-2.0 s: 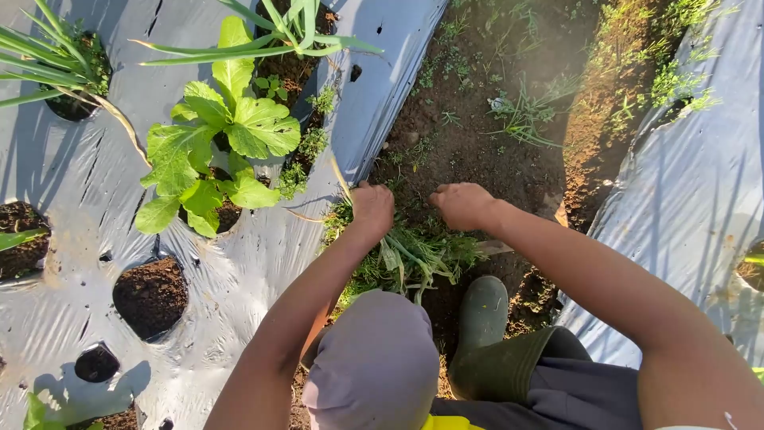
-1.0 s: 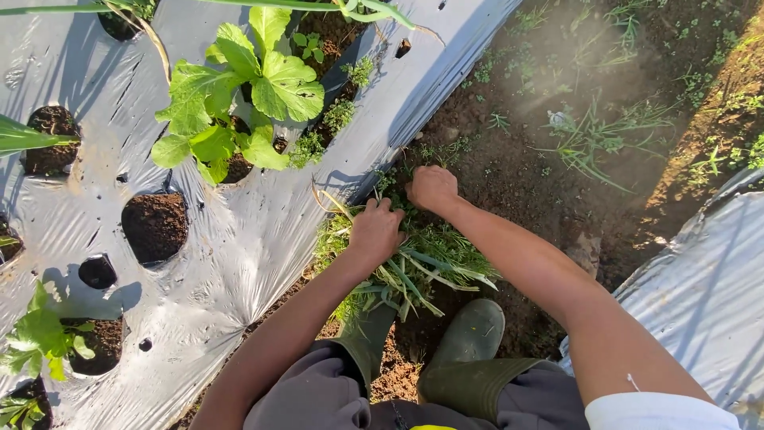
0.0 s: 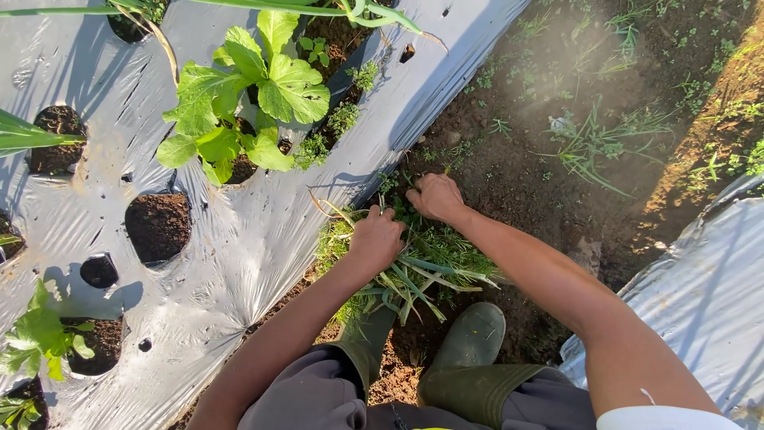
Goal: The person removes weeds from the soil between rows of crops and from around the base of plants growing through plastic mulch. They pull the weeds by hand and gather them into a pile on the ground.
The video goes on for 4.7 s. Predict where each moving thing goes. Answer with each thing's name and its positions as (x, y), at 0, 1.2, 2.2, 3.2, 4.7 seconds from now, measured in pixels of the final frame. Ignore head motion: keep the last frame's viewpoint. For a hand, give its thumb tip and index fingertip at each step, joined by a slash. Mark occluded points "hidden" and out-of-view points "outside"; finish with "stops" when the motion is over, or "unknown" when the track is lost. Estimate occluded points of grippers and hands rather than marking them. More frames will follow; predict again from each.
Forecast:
left hand: (402, 243)/(397, 234) (400, 244)/(399, 235) (407, 247)/(403, 243) (385, 192)/(385, 181) (381, 198)/(383, 195)
right hand: (408, 190)/(420, 188) (409, 212)/(405, 210) (428, 193)/(440, 189) (430, 221)/(432, 220) (392, 174)/(394, 182)

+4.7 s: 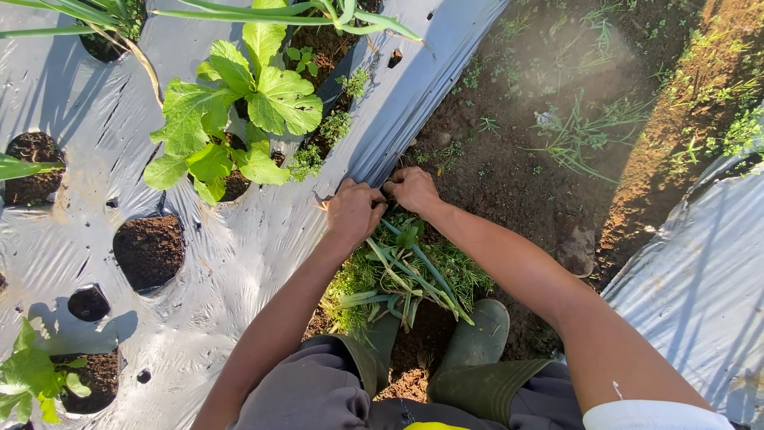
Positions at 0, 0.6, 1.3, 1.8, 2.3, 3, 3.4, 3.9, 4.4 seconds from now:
left hand: (380, 205)/(381, 203) (380, 215)/(378, 218) (392, 212)/(391, 197) stops
right hand: (388, 180)/(390, 188) (394, 188)/(393, 187) (416, 169)/(416, 153) (417, 165)/(417, 165) (423, 164)/(422, 150) (426, 190)/(425, 187) (441, 168)/(438, 158) (436, 168)/(443, 160) (440, 168)/(443, 164)

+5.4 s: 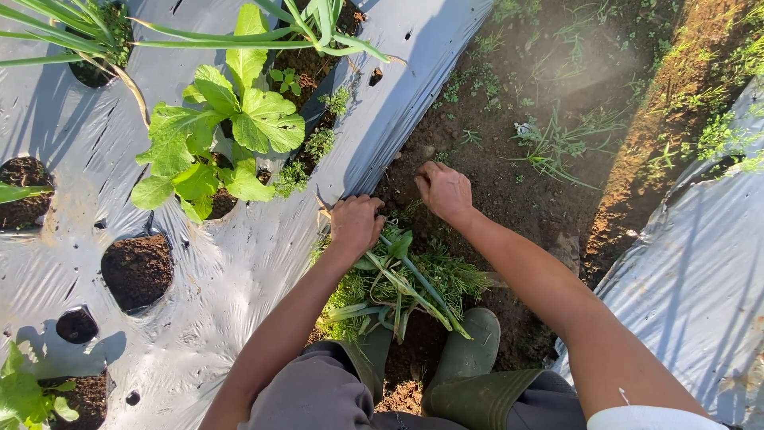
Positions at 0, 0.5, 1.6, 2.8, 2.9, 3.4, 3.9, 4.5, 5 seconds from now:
left hand: (381, 216)/(380, 207) (381, 216)/(379, 207) (381, 217)/(380, 208) (441, 180)/(443, 166) (439, 184)/(441, 168) (439, 179)/(441, 168) (436, 184)/(440, 169) (452, 188)/(455, 178) (464, 203)/(468, 188)
right hand: (419, 178)/(422, 173) (414, 173)/(417, 171) (430, 196)/(438, 193) (474, 184)/(474, 177) (472, 184)/(472, 178) (478, 134)/(485, 132) (470, 133)/(469, 136) (494, 185)/(492, 179) (527, 177)/(530, 173)

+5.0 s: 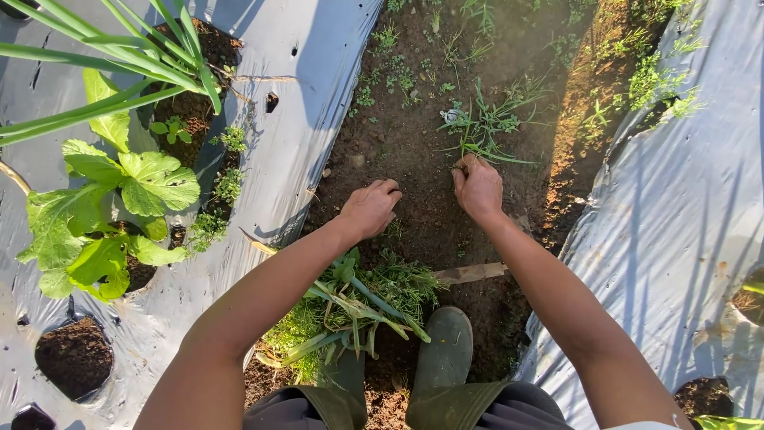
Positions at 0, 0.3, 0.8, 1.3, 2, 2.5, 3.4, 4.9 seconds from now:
right hand: (460, 168)/(462, 163) (452, 166)/(454, 163) (456, 152)/(465, 146) (464, 156)/(472, 155) (468, 183)/(458, 178) (486, 146)/(486, 132) (471, 145)/(475, 141) (483, 146)/(485, 141)

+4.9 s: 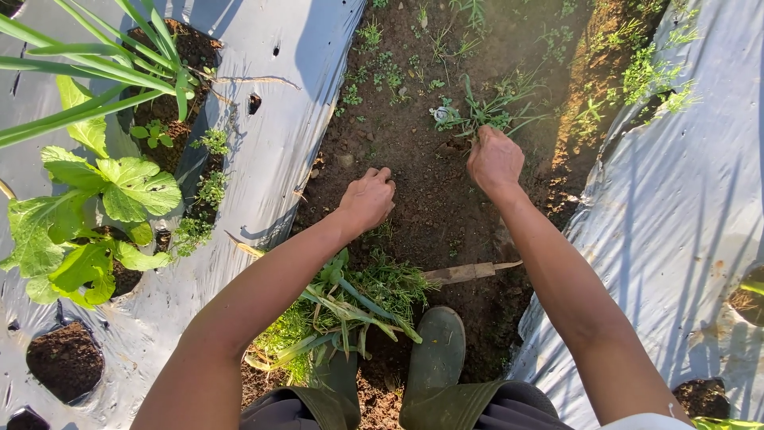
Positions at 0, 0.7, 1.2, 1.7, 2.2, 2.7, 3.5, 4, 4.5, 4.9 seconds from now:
long-bladed grass clump: (489, 115) (496, 114) (494, 122) (493, 140) (445, 183) (395, 209) (397, 217) stops
left hand: (392, 204)/(386, 192) (390, 203)/(386, 189) (389, 204)/(387, 185) (389, 207)/(389, 185) (391, 203)/(393, 183) (379, 200)/(382, 193) (382, 217)/(379, 218) (381, 214)/(389, 201) (379, 212)/(391, 194) (381, 211)/(391, 193)
right hand: (476, 142)/(479, 137) (478, 125)/(487, 114) (477, 123)/(485, 121) (479, 148)/(483, 149) (430, 192)/(436, 182) (423, 180)/(416, 172) (443, 153)/(445, 150) (436, 161)/(440, 159) (457, 121)/(458, 118) (447, 127)/(450, 126)

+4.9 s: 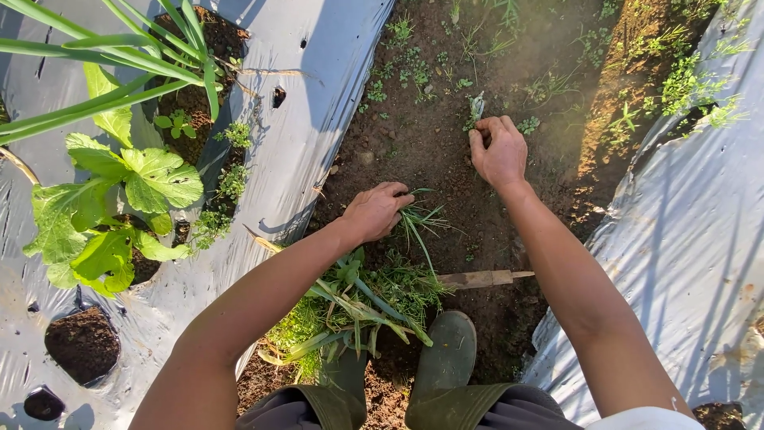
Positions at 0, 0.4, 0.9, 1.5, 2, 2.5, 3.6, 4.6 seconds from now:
long-bladed grass clump: (417, 221) (416, 219) (416, 219) (417, 219) (416, 219) (417, 219) (388, 227) (407, 223)
crumpled white scrap: (476, 107) (476, 108) (468, 108) (493, 98) (476, 104) (472, 115) (394, 225) hidden
left hand: (402, 212)/(414, 194) (403, 212)/(413, 194) (403, 213)/(413, 195) (404, 213)/(413, 195) (403, 214)/(412, 196) (403, 214)/(413, 193) (376, 214)/(385, 206) (384, 218)/(396, 205)
right hand: (477, 130)/(479, 129) (473, 122)/(479, 126) (468, 111)/(480, 98) (498, 101)/(504, 102) (474, 102)/(477, 99) (464, 113)/(469, 107) (402, 240)/(392, 216) (484, 175)/(487, 172)

